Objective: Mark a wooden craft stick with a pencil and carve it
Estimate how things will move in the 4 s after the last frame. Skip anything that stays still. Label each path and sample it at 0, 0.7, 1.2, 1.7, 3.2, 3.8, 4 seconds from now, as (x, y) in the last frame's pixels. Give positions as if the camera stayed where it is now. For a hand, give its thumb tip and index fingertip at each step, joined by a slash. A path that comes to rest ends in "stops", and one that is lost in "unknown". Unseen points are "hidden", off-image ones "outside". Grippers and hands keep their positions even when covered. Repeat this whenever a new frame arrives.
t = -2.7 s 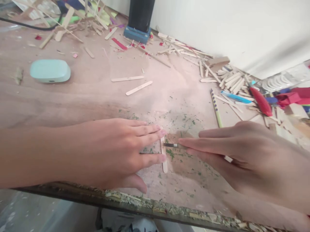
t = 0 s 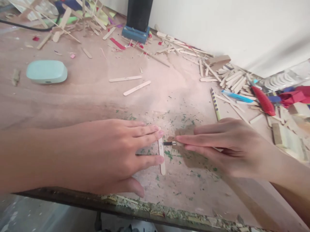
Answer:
right hand: (191, 146)/(176, 147) (192, 146)/(170, 149) (189, 148)/(173, 143) (191, 149)/(172, 144) (187, 152)/(172, 144) (194, 154)/(172, 148) (195, 153)/(169, 149)

